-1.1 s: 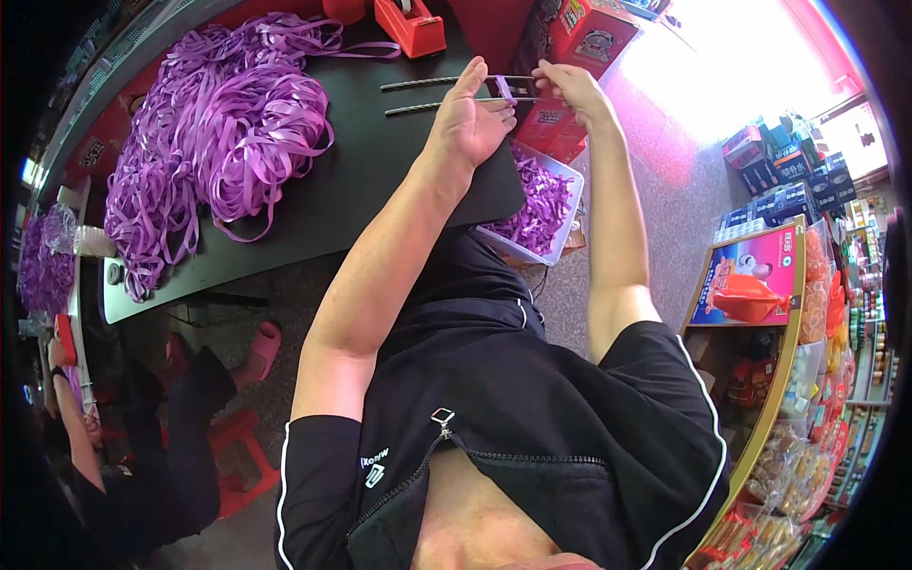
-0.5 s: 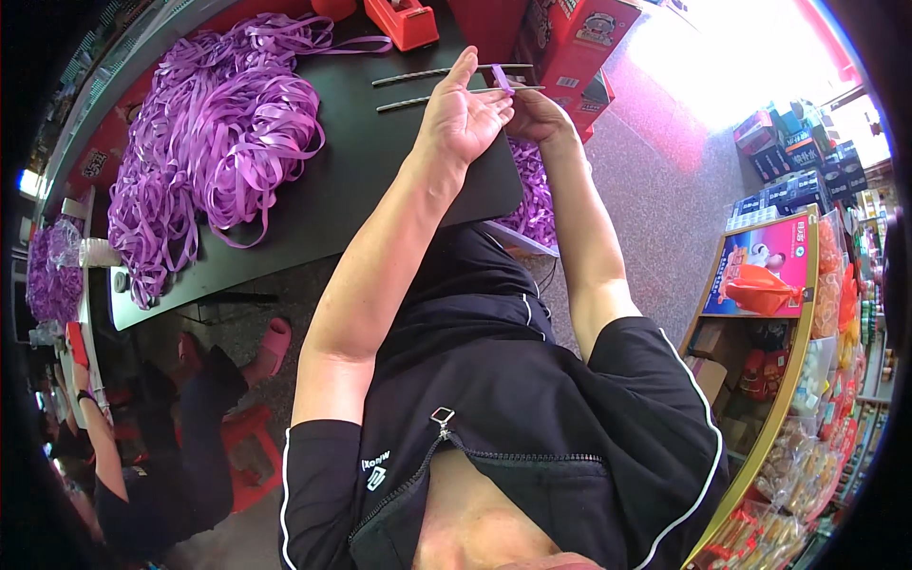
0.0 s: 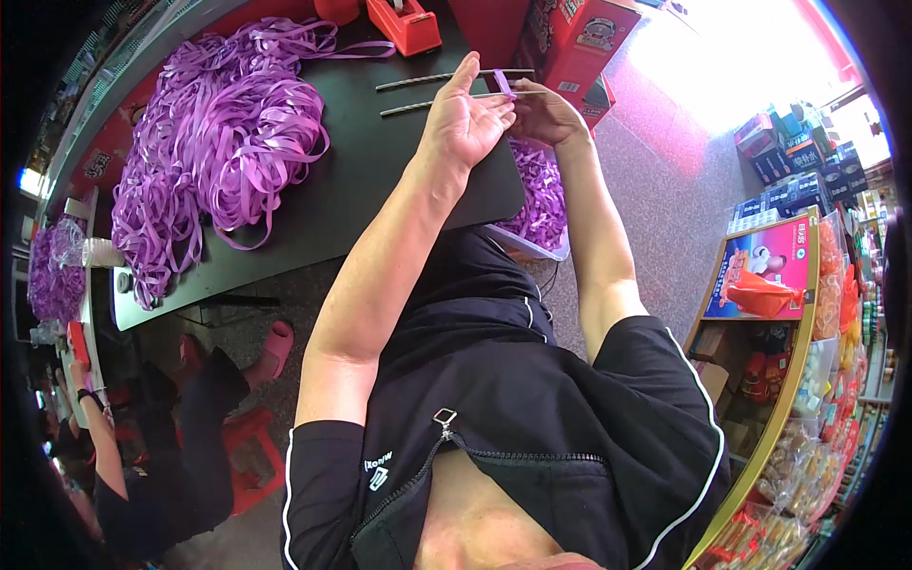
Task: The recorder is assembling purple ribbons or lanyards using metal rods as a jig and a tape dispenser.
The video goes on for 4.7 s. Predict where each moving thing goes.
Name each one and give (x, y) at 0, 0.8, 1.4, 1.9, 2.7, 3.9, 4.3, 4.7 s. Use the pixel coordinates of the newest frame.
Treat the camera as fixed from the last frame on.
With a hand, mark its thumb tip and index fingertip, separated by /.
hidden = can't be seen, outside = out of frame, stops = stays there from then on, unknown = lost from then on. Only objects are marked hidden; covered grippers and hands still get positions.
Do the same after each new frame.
right hand: (523, 81)/(512, 84) (524, 79)/(522, 85) (500, 87)/(486, 91) (531, 91)/(519, 102) (507, 82)/(519, 81) (525, 84)/(536, 88) (505, 84)/(514, 93) (505, 74)/(510, 89)

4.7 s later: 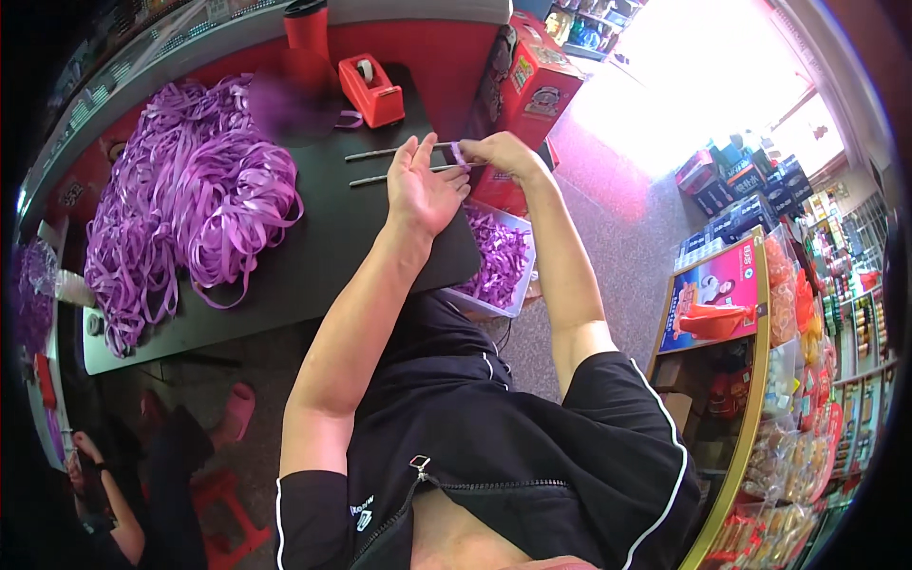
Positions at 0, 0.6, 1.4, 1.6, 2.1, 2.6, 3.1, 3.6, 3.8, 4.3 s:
small knotted purple ribbon: (459, 154) (465, 160) (461, 164) (459, 163) (462, 162) (461, 168) (516, 168) (525, 224) hidden hidden
left hand: (417, 139)/(442, 136) (434, 147)/(455, 150) (417, 242)/(422, 227) (417, 241)/(425, 227) (414, 242)/(423, 234) (412, 244)/(422, 236) (414, 242)/(424, 236) (414, 242)/(426, 237) (415, 243)/(428, 237) (466, 386)/(474, 353)
right hand: (463, 146)/(466, 159) (483, 130)/(486, 135) (459, 141)/(452, 142) (478, 143)/(469, 158) (470, 165)/(466, 172) (462, 144)/(454, 145) (522, 150)/(514, 146) (523, 204)/(518, 205) (527, 204)/(529, 203) (396, 131)/(385, 130)

